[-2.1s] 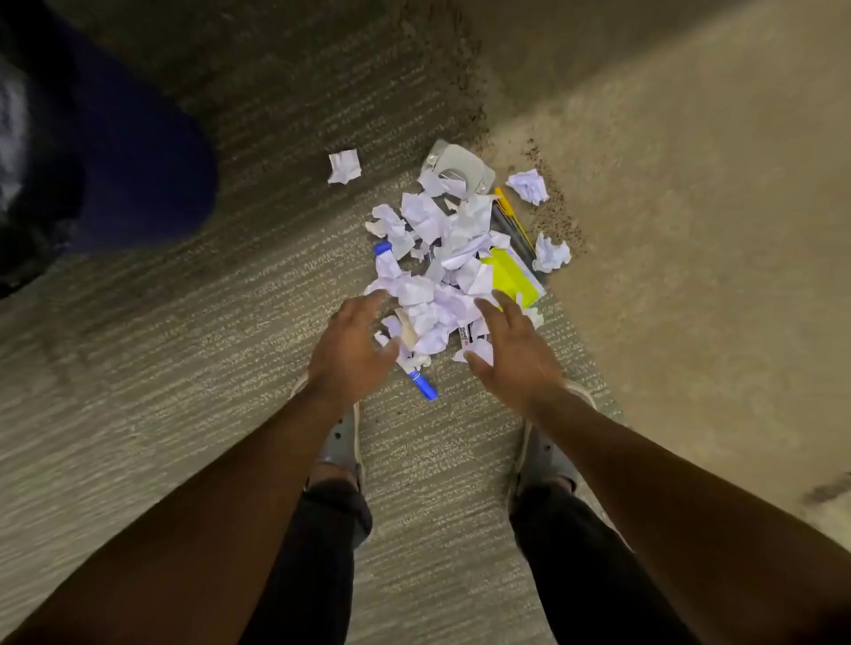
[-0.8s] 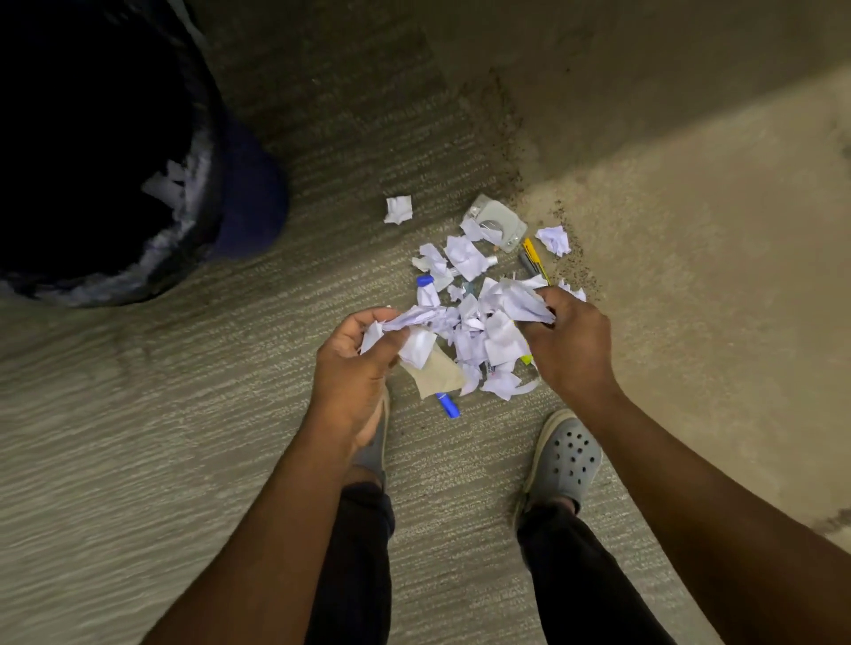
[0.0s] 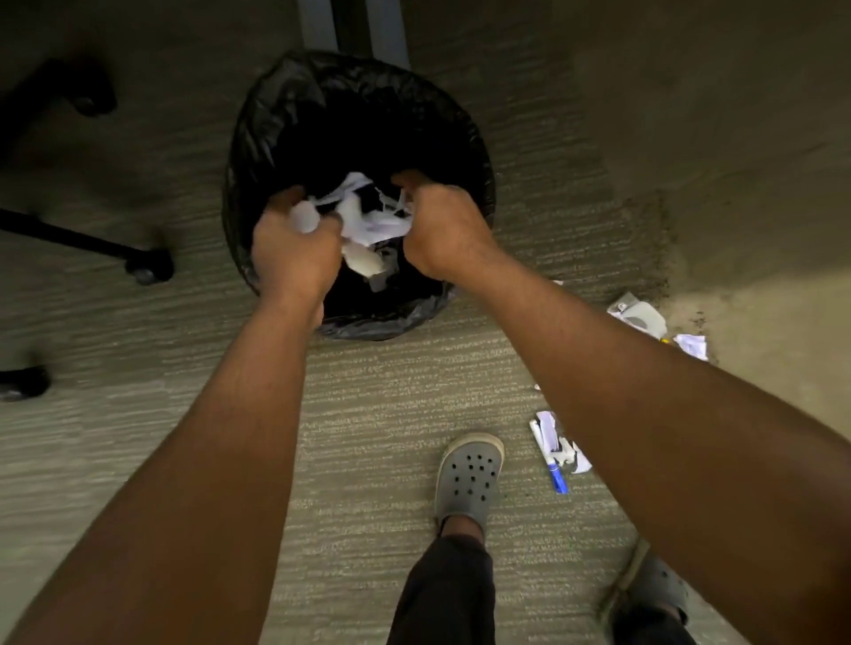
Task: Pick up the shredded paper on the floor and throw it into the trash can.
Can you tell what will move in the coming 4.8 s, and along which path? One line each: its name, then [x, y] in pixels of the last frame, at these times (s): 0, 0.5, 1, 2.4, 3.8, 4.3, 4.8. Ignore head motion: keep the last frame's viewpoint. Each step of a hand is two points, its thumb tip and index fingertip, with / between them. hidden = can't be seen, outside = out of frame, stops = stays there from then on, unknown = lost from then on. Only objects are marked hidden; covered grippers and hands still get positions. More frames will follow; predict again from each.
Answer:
large torn white paper piece: hidden hidden [661, 410] [661, 410] [661, 410] [661, 410] [633, 412]
left hand: [331, 211]/[311, 187] [364, 250]/[363, 223] [548, 394]/[550, 381] [575, 338]/[556, 327] [442, 288]/[408, 250] [583, 435]/[568, 394] [588, 427]/[584, 386]
right hand: [406, 232]/[398, 179] [447, 242]/[450, 213] [612, 431]/[631, 405] [614, 347]/[612, 340] [519, 314]/[520, 275] [634, 447]/[662, 402] [606, 418]/[621, 371]

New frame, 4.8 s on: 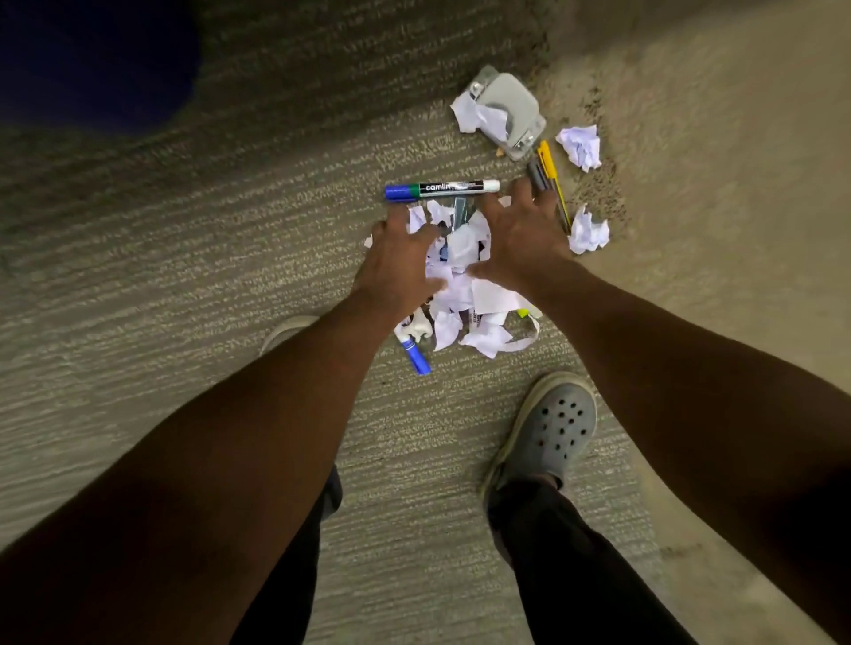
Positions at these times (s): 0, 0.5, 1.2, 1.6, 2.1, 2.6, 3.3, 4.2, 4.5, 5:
bunch of white paper scraps: [428, 253] [434, 247] hidden outside hidden hidden hidden hidden hidden hidden
large torn white paper piece: [485, 253] [526, 246] hidden hidden hidden hidden hidden hidden hidden hidden
bunch of white paper scraps: [479, 116] [479, 116] [479, 116] [479, 116] [479, 116] [479, 116] [464, 153] [398, 231] [419, 227] [432, 222]
crumpled white paper wad: [580, 146] [580, 146] [580, 146] [580, 146] [580, 146] [580, 146] [625, 189] hidden hidden [463, 200]
left hand: [442, 285]/[435, 229] [419, 253]/[410, 239] unknown
right hand: [467, 270]/[485, 201] [515, 235]/[521, 219] unknown

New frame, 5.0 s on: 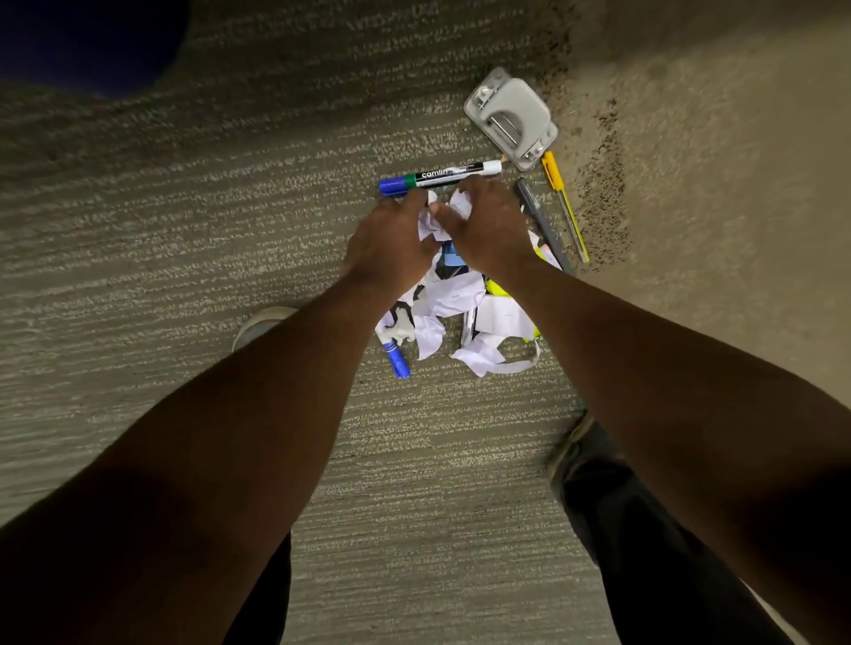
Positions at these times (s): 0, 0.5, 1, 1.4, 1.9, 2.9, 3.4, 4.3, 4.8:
bunch of white paper scraps: [425, 223] [416, 216] [273, 262] hidden hidden hidden hidden hidden hidden
crumpled white paper wad: [460, 203] [472, 198] [473, 244] [237, 135] outside hidden hidden hidden hidden
bunch of white paper scraps: [436, 303] [436, 303] [436, 303] [436, 303] [436, 303] [436, 303] [423, 313] [421, 322] [419, 333]
left hand: [435, 230]/[428, 199] [412, 231]/[403, 213] [299, 249]/[290, 259] unknown
right hand: [437, 201]/[460, 193] [455, 198]/[467, 177] [462, 239]/[460, 245] unknown

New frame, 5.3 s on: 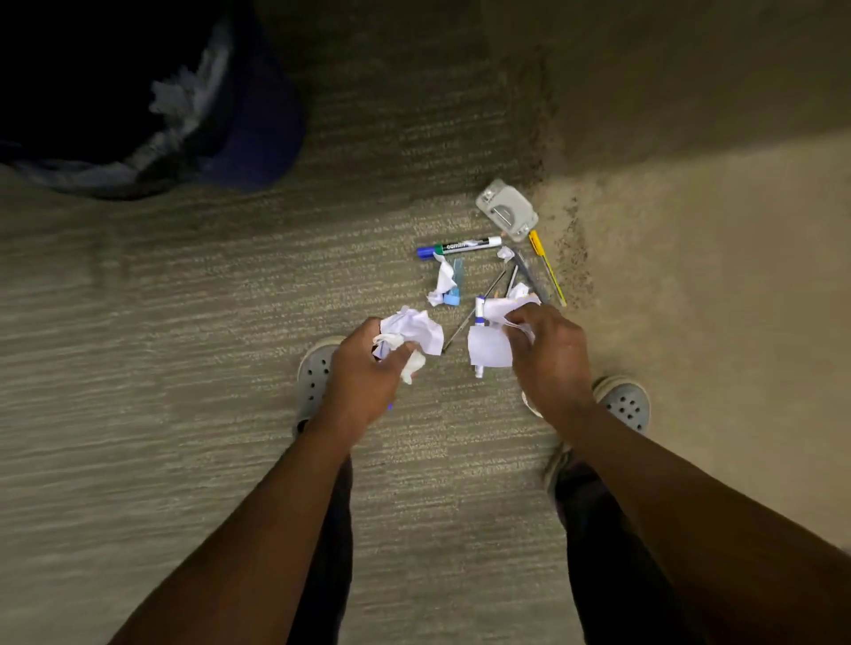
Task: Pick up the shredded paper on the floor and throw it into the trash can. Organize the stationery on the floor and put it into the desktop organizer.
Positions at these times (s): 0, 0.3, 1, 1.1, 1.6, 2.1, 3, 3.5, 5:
bunch of white paper scraps: [408, 338] [211, 168] outside outside hidden hidden hidden hidden hidden
bunch of white paper scraps: [499, 330] [337, 159] outside outside hidden hidden hidden hidden hidden
twisted white paper scrap: [441, 281] [441, 281] [441, 281] [441, 281] [441, 281] [441, 281] [427, 298] [400, 301] hidden
small white paper scraps: [555, 355] [555, 355] [555, 355] [555, 355] [555, 355] [555, 355] [548, 353] [516, 364] [535, 407]
left hand: [412, 342]/[411, 327] [232, 179]/[205, 138] outside outside [6, 41]/[19, 18] [399, 326]/[399, 312] [436, 300]/[433, 294] [409, 292]/[401, 287] [456, 288]/[447, 290]
right hand: [515, 329]/[510, 322] [382, 162]/[385, 155] outside outside outside [452, 340]/[455, 329] [547, 370]/[558, 356] [528, 378]/[533, 377] [547, 394]/[547, 388]

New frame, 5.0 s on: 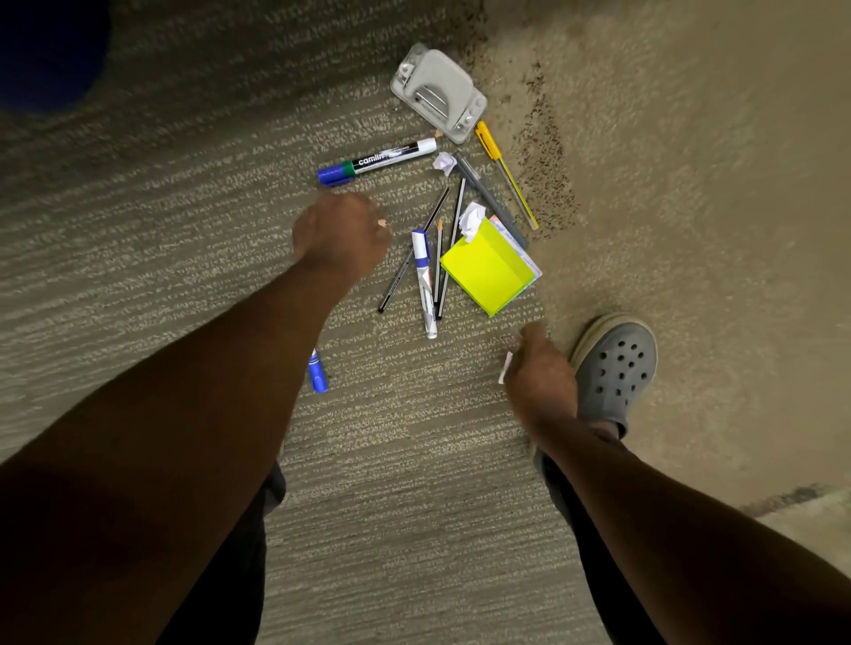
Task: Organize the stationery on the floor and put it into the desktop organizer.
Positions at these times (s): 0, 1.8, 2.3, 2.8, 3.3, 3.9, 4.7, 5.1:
small white paper scraps: [507, 368] [50, 169] hidden hidden hidden hidden hidden hidden
tiny crumpled paper ball: [444, 162] [444, 162] [444, 162] [444, 162] [444, 162] [457, 131] [501, 152] hidden
Camlin marker with blue cap and green band: [376, 161] [376, 161] [376, 161] [376, 161] [376, 161] [403, 153] [356, 148] [359, 146]
left hand: [380, 221]/[370, 225] [116, 205]/[132, 206] unknown
right hand: [522, 350]/[521, 342] [103, 182]/[194, 204] unknown

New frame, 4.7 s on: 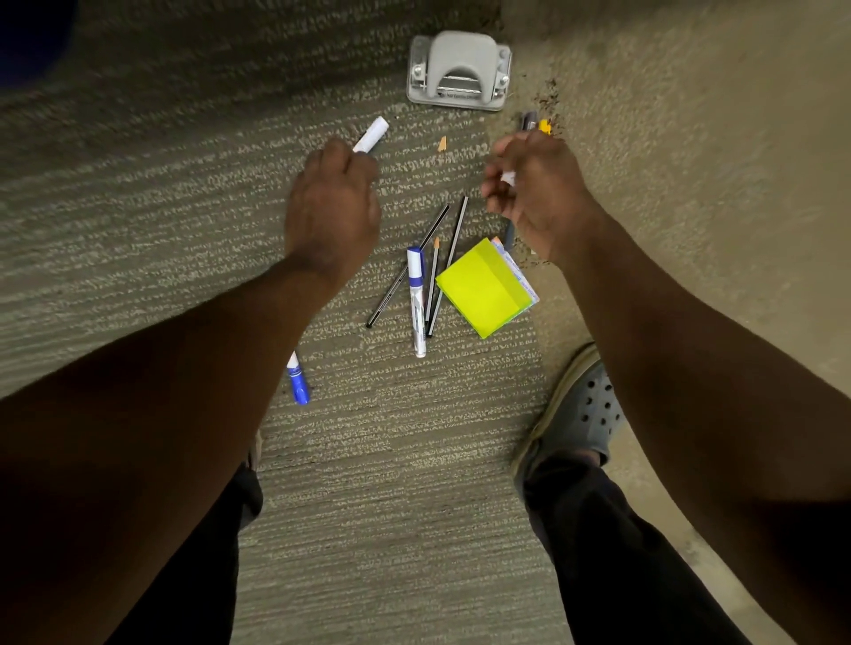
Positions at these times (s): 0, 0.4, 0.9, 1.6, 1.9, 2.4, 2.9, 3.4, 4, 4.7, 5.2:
tiny crumpled paper ball: [508, 177] hidden hidden [515, 295] hidden hidden hidden hidden hidden hidden hidden
Camlin marker with blue cap and green band: [352, 156] [356, 154] [353, 153] [340, 175] stops
white marker with blue cap: [295, 371] [295, 371] [295, 371] [295, 371] [295, 371] [295, 371] [295, 371] [295, 371] [295, 371] [289, 351] [219, 359]
white marker with blue-and-white cap: [416, 302] [416, 302] [416, 302] [418, 301] [366, 306] [366, 306] [366, 306] [366, 306] [366, 306] [366, 306] [360, 236]
left hand: [369, 187]/[367, 163] [363, 172]/[365, 144] [355, 172]/[362, 152] [420, 313]/[433, 294] [360, 356]/[373, 342] outside outside outside [83, 265]/[78, 235] [295, 349]/[273, 342] [216, 351]/[219, 329]
right hand: [505, 161]/[498, 156] [459, 130]/[458, 116] [460, 132]/[449, 112] [504, 296]/[485, 295] [456, 344]/[449, 348] [236, 121]/[209, 132] unknown

